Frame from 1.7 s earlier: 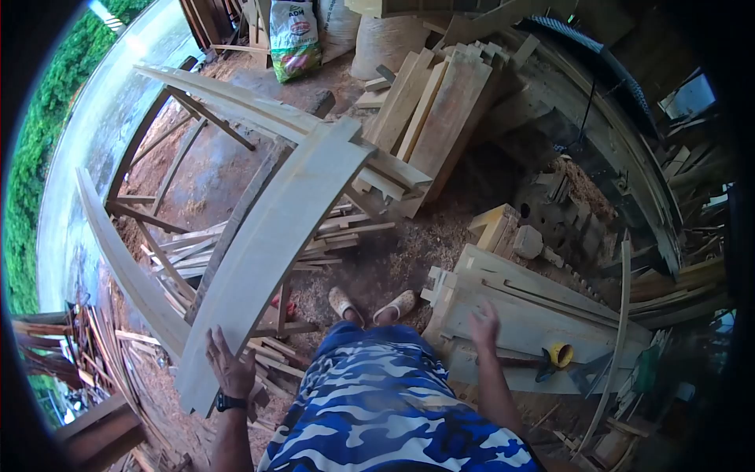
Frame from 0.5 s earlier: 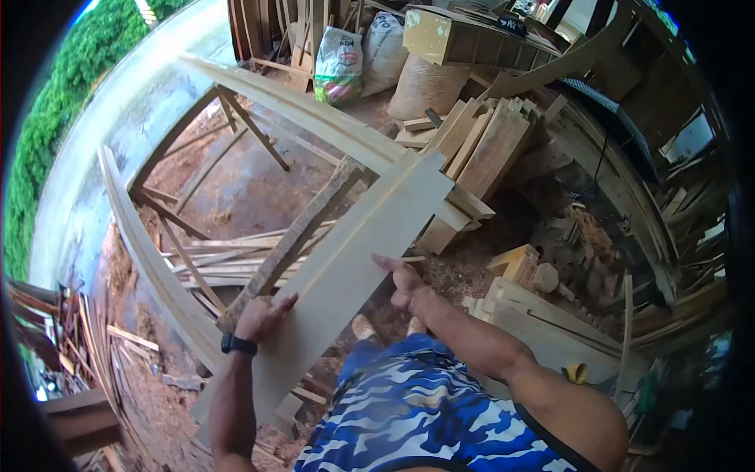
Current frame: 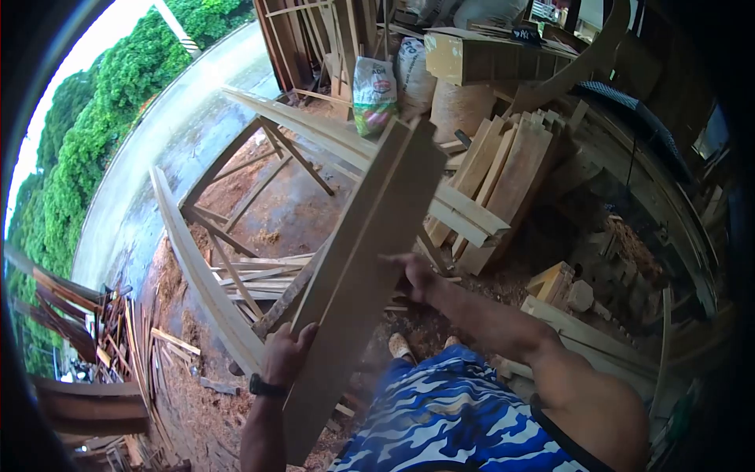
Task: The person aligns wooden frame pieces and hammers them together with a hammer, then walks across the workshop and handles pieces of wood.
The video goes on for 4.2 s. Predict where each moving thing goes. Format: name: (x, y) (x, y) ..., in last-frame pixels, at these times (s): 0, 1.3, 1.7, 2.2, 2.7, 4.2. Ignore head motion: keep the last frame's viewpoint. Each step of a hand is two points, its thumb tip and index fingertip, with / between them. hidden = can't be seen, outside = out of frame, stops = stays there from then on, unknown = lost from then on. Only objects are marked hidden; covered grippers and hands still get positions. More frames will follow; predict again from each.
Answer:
short grooved wooden rail: (360, 265) (438, 358) (441, 374) (455, 348) (442, 333) (409, 364)
left hand: (314, 323)/(302, 328) (360, 417)/(365, 409) (381, 430)/(388, 420) (372, 426)/(379, 419) (365, 402)/(371, 398) (364, 381)/(375, 382)
right hand: (384, 251)/(373, 252) (408, 347)/(413, 337) (568, 282)/(562, 289) (526, 258)/(508, 258) (512, 237)/(497, 236) (486, 246)/(481, 251)

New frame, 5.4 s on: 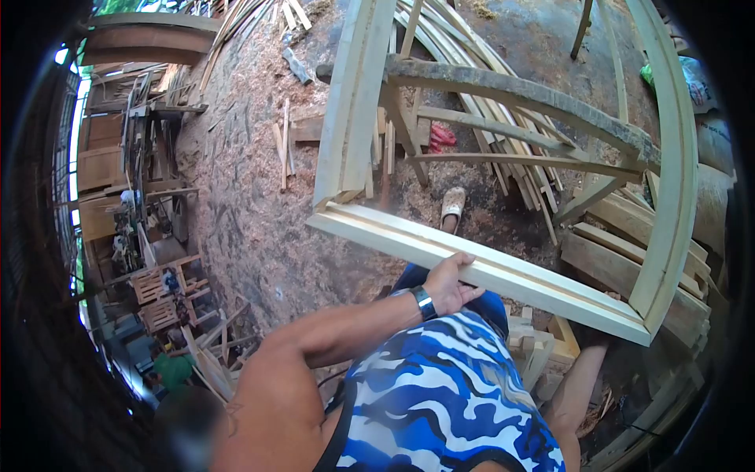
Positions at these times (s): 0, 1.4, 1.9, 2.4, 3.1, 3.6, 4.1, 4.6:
short grooved wooden rail: (484, 269) (457, 264) (494, 239) (451, 236) (436, 237) (441, 247) (440, 241) (448, 241)
claw hammer with wooden handle: hidden hidden (449, 425) (448, 411) (367, 411) (281, 286) (260, 260) (267, 272)
left hand: (472, 254)/(476, 258) (425, 201)/(419, 192) (427, 216)/(412, 230) (432, 226)/(417, 237) (433, 232)/(425, 236) (436, 235)/(419, 243) (438, 234)/(425, 241) (443, 230)/(431, 237)
right hand: (621, 300)/(617, 298) (498, 259)/(485, 239) (502, 292)/(490, 269) (473, 395)/(472, 395) (352, 388)/(366, 406) (278, 289)/(287, 283) (274, 250)/(274, 243) (280, 268)/(280, 261)

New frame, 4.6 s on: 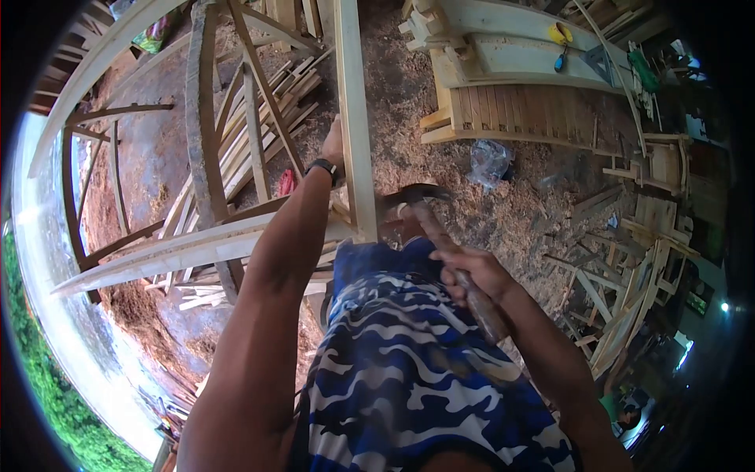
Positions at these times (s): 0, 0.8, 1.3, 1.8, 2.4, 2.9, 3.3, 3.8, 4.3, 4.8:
short grooved wooden rail: (353, 100) (350, 64) (350, 56) (344, 13) (346, 20) (345, 17) (346, 15) (348, 16) (342, 22) (352, 72)
claw hammer with wooden handle: (448, 254) (460, 211) (446, 22) outside outside outside outside outside outside (416, 31)
left hand: (343, 109)/(357, 118) (338, 114)/(358, 124) (328, 120)/(342, 143) (371, 166)/(338, 150) (374, 184)/(337, 174) (377, 176)/(337, 166) (377, 174)/(338, 164) (375, 181)/(342, 167) (371, 172)/(348, 165) (273, 261)/(263, 279)
right hand: (447, 251)/(440, 259) (441, 210)/(439, 216) (426, 47)/(425, 54) outside outside outside outside outside outside (416, 41)/(422, 53)

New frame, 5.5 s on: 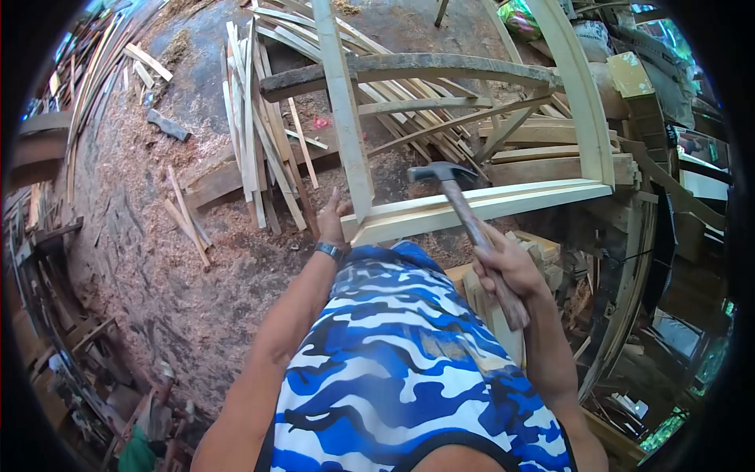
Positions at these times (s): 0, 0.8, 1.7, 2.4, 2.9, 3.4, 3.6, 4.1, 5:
long grooved wooden stile: (336, 71) (338, 74) (331, 45) (320, 40) (321, 52) (321, 54) (322, 55) (324, 58) (324, 62)
claw hammer with wooden handle: (478, 238) (453, 209) (453, 254) (405, 326) (399, 329) (403, 327) (405, 354) (475, 336) (437, 252)
left hand: (334, 187)/(361, 196) (336, 185)/(362, 193) (338, 184)/(354, 191) (348, 62)/(328, 46) (350, 82)/(331, 61) (343, 81)/(329, 61) (349, 82)/(329, 62) (347, 80)/(326, 60) (342, 76)/(325, 65)
right hand: (481, 246)/(473, 220) (436, 206)/(431, 187) (459, 267)/(449, 247) (422, 301)/(410, 310) (412, 298)/(404, 307) (410, 307)/(406, 323) (417, 337)/(409, 347) (465, 356)/(462, 335) (431, 274)/(428, 230)

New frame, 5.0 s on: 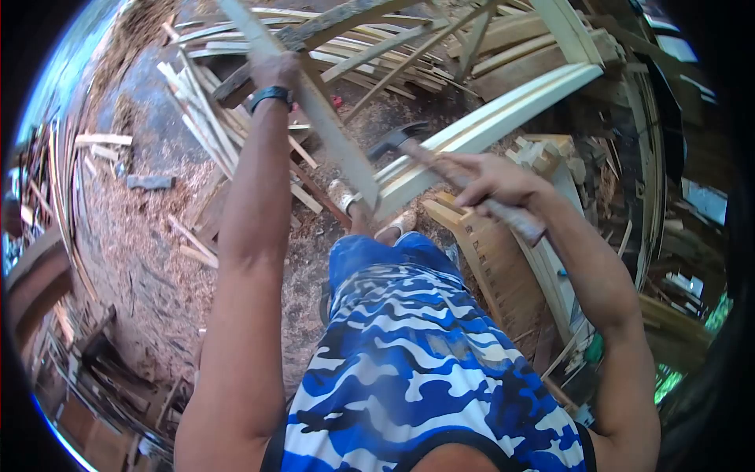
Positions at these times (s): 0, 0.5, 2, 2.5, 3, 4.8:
short grooved wooden rail: (495, 122) (495, 122) (495, 122) (495, 122) (426, 156) (425, 155)
long grooved wooden stile: (267, 50) (273, 53) (264, 52) (271, 42) (275, 32) (297, 36)
claw hammer with wooden handle: (460, 179) (459, 159) (420, 342) (400, 311) (382, 261) (380, 264)
left hand: (289, 52)/(268, 50) (288, 54)/(254, 49) (290, 64)/(287, 60) (305, 39)/(284, 33) (340, 39)/(325, 25) (371, 142)/(376, 109)
right hand: (463, 204)/(441, 160) (448, 173)/(450, 124) (427, 323)/(421, 322) (395, 297)/(392, 299) (375, 251)/(379, 251) (369, 254)/(366, 262)

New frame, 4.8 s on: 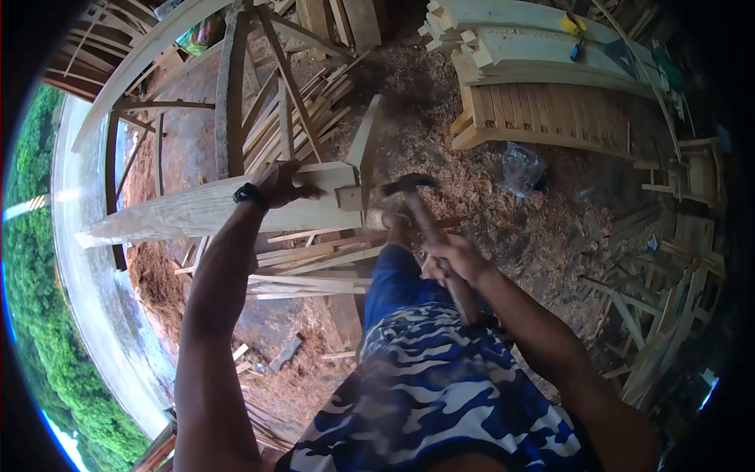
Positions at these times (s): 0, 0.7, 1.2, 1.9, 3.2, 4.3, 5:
short grooved wooden rail: (365, 144) (365, 144) (365, 144) (365, 144) (359, 111) (367, 39) outside
long grooved wooden stile: (212, 209) (213, 209) (211, 209) (209, 210) (149, 193) stops
claw hammer with wooden handle: (434, 242) (380, 258) (426, 245) (402, 238) (470, 77) outside outside
left hand: (319, 192)/(298, 171) (314, 193)/(293, 173) (310, 195)/(291, 171) (306, 196)/(288, 173) (372, 123)/(359, 133) (363, 96)/(344, 77) (347, 71)/(326, 46)
right hand: (418, 245)/(424, 253) (392, 250)/(397, 255) (410, 252)/(414, 251) (405, 243)/(403, 237) (457, 72)/(459, 80) outside outside

